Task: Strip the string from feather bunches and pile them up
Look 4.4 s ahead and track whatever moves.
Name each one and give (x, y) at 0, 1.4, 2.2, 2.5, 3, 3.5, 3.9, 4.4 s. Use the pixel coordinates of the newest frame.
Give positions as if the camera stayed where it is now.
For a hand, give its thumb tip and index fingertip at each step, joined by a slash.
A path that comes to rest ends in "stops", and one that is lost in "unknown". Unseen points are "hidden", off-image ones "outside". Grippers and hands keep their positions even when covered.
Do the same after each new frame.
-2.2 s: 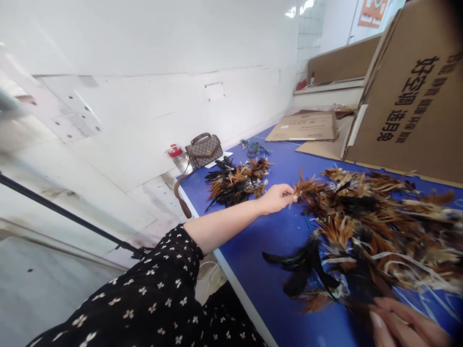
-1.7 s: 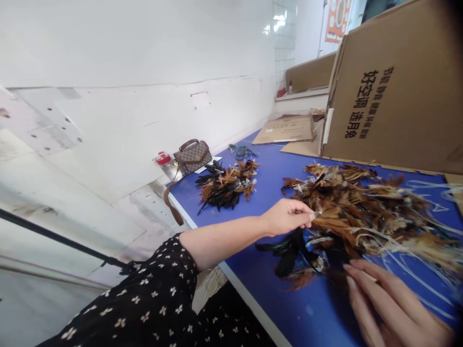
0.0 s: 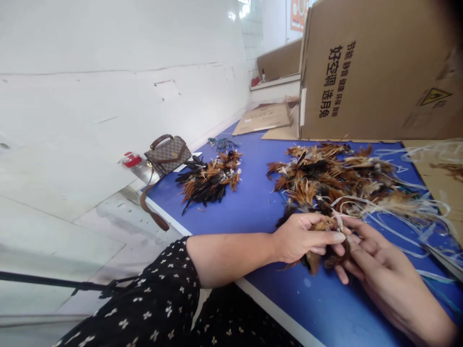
brown feather bunch: (322, 236) (316, 233) stops
left hand: (353, 242)/(347, 236) (352, 238)/(330, 232) (349, 237)/(329, 227) (351, 236)/(330, 227) (348, 230)/(325, 226) (348, 227)/(325, 226) (340, 233)/(335, 240) (347, 234)/(329, 228)
right hand: (340, 236)/(331, 218) (342, 237)/(346, 239) unknown

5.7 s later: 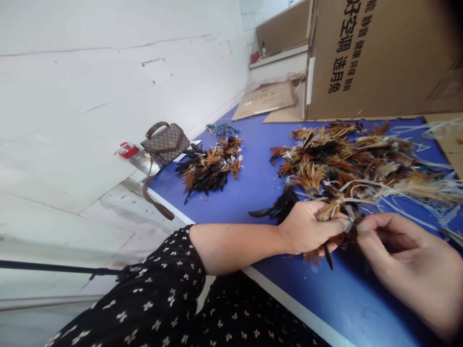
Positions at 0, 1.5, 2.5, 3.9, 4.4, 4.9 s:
left hand: (357, 228)/(345, 226) (364, 240)/(348, 230) (360, 231)/(337, 229) (356, 237)/(340, 230) (353, 239)/(339, 230) (357, 224)/(337, 220)

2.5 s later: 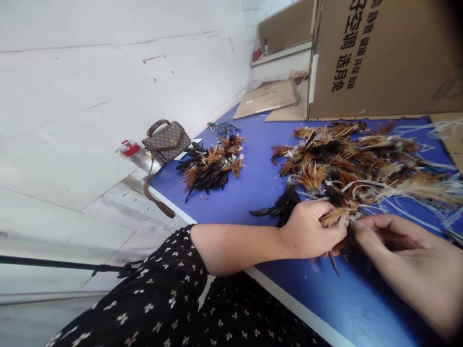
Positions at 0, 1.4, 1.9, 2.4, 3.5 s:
brown feather bunch: (336, 221) (337, 222) (339, 222) (327, 213) (330, 212)
left hand: (362, 232)/(339, 229) (358, 238)/(342, 230) (355, 239)/(341, 230) (359, 224)/(339, 220) (364, 228)/(342, 220)

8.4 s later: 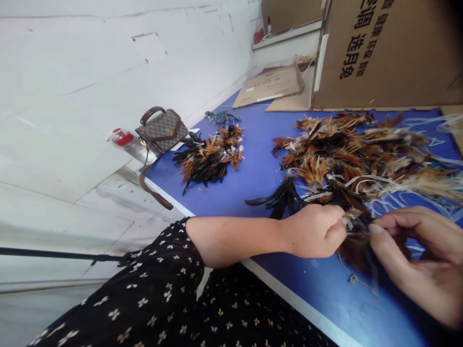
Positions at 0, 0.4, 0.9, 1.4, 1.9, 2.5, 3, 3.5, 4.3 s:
brown feather bunch: (346, 224) (347, 223) (356, 232) (345, 221) (345, 225) (354, 235) (329, 251) (322, 248) (333, 225)
left hand: (345, 226)/(331, 227) (346, 230)/(337, 233) (352, 242)/(349, 244) (351, 220)/(330, 224) (352, 211)/(334, 222) (375, 218)/(355, 240) (378, 225)/(358, 245) (376, 215)/(367, 238) (357, 194)/(365, 210)
right hand: (370, 229)/(376, 228) (357, 223)/(361, 225) (367, 226)/(377, 223) (422, 204)/(425, 201) (356, 222)/(360, 209) (367, 218)/(350, 210) (366, 223)/(342, 206) (366, 229)/(342, 204) unknown

